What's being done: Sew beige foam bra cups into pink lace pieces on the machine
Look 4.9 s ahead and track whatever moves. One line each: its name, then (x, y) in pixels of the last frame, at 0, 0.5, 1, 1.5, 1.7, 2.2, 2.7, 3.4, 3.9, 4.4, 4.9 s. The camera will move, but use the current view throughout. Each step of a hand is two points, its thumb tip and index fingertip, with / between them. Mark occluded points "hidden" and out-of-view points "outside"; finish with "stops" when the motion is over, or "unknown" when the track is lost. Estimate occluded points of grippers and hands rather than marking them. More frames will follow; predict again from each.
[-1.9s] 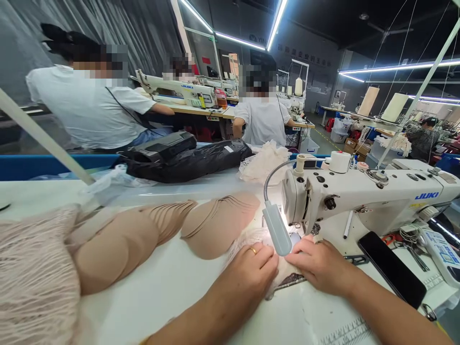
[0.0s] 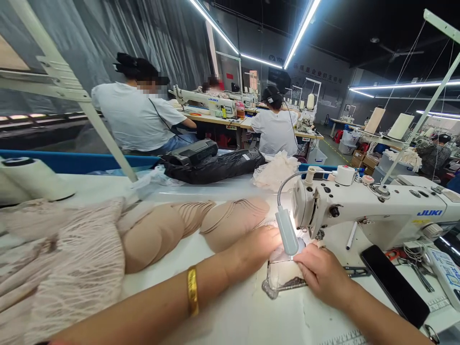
pink lace piece with foam cup: (280, 251) (250, 293) (262, 328) (270, 317) (274, 313) (295, 308) (308, 304) (306, 305) (297, 289) (297, 283) (295, 274)
left hand: (282, 240)/(284, 252) (257, 304)/(272, 301) outside/(272, 284) (265, 295)/(271, 279) (269, 285)/(274, 280) (266, 324)/(272, 326) (280, 296)/(291, 281) (275, 294)/(293, 285) unknown
right hand: (303, 264)/(295, 271) (266, 325)/(268, 294) (308, 315)/(297, 265) (289, 325)/(304, 267) (286, 340)/(302, 270) (293, 265)/(296, 276) (308, 264)/(299, 273) (312, 261)/(302, 269) (312, 262)/(299, 269) (316, 262)/(306, 267) (317, 251)/(308, 260)

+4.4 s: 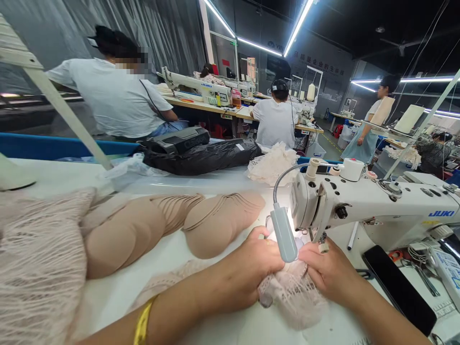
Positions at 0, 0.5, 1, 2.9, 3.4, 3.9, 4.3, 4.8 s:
pink lace piece with foam cup: (295, 287) (293, 277) (282, 267) (282, 266) (283, 266) (286, 266) (287, 260) (286, 261)
left hand: (268, 284)/(273, 287) (279, 278)/(288, 282) (273, 281)/(270, 272) unknown
right hand: (315, 263)/(304, 268) (316, 252)/(307, 261) (291, 272)/(294, 278) (308, 253)/(304, 260) (312, 249)/(303, 250) (314, 250)/(306, 254) (312, 253)/(303, 256) (303, 271)/(302, 284)

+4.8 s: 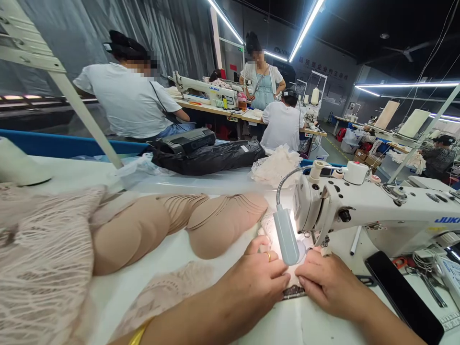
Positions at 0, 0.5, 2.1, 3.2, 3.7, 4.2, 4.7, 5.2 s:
pink lace piece with foam cup: (287, 264) (280, 261) (268, 220) stops
pink lace piece: (169, 290) (169, 290) outside outside outside outside outside (242, 267)
beige foam bra cup: hidden hidden (77, 261) (109, 247) (122, 235) outside hidden (234, 274)
left hand: (278, 285)/(277, 294) (281, 255)/(279, 266) (259, 325)/(236, 329) (126, 244)/(145, 227) (111, 232)/(122, 233) (238, 294)/(231, 288) outside/(260, 331) (239, 321)/(243, 329)
right hand: (305, 275)/(303, 288) (304, 261)/(301, 268) (277, 312)/(284, 305) (276, 277)/(277, 282) (269, 282)/(277, 281) (287, 273)/(284, 275) outside (273, 307)/(264, 318)

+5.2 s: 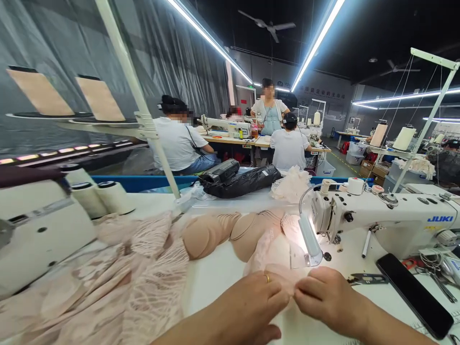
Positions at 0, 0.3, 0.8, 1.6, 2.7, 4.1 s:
pink lace piece: (277, 261) (284, 261) (284, 258) (286, 259) (295, 259) (290, 322)
beige foam bra cup: (279, 255) (295, 254) (297, 247) (297, 244) (302, 254) (289, 339)
left hand: (276, 308)/(280, 312) (282, 285)/(289, 293) (293, 277)/(300, 285) (301, 269)/(307, 277) (296, 252)/(301, 260) (286, 293)/(287, 290)
right hand: (302, 291)/(296, 300) (317, 273)/(311, 280) (317, 284)/(310, 291) (322, 276)/(311, 279) (322, 267)/(315, 270) (317, 344)/(318, 290)

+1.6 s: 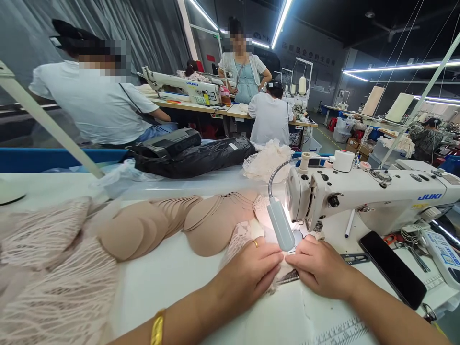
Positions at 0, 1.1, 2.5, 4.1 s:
pink lace piece: (259, 249) (270, 248) (257, 331) (297, 320)
beige foam bra cup: (266, 240) (275, 247) (263, 341) hidden
left hand: (275, 261)/(284, 267) (272, 240)/(278, 248) (249, 301)/(255, 292) outside
right hand: (301, 263)/(289, 267) (301, 252)/(293, 257) outside/(295, 281) (298, 282)/(286, 293)

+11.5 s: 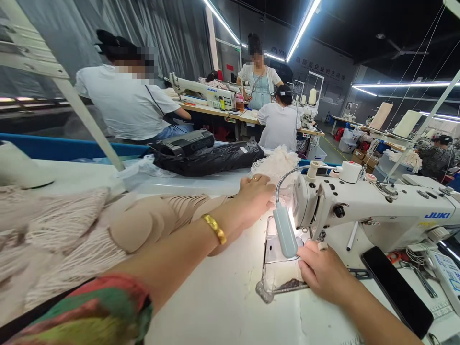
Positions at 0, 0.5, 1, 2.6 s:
pink lace piece: (266, 242) (246, 227) (243, 258) hidden
right hand: (306, 261)/(304, 270) (307, 261)/(301, 269) (306, 263)/(296, 266) unknown

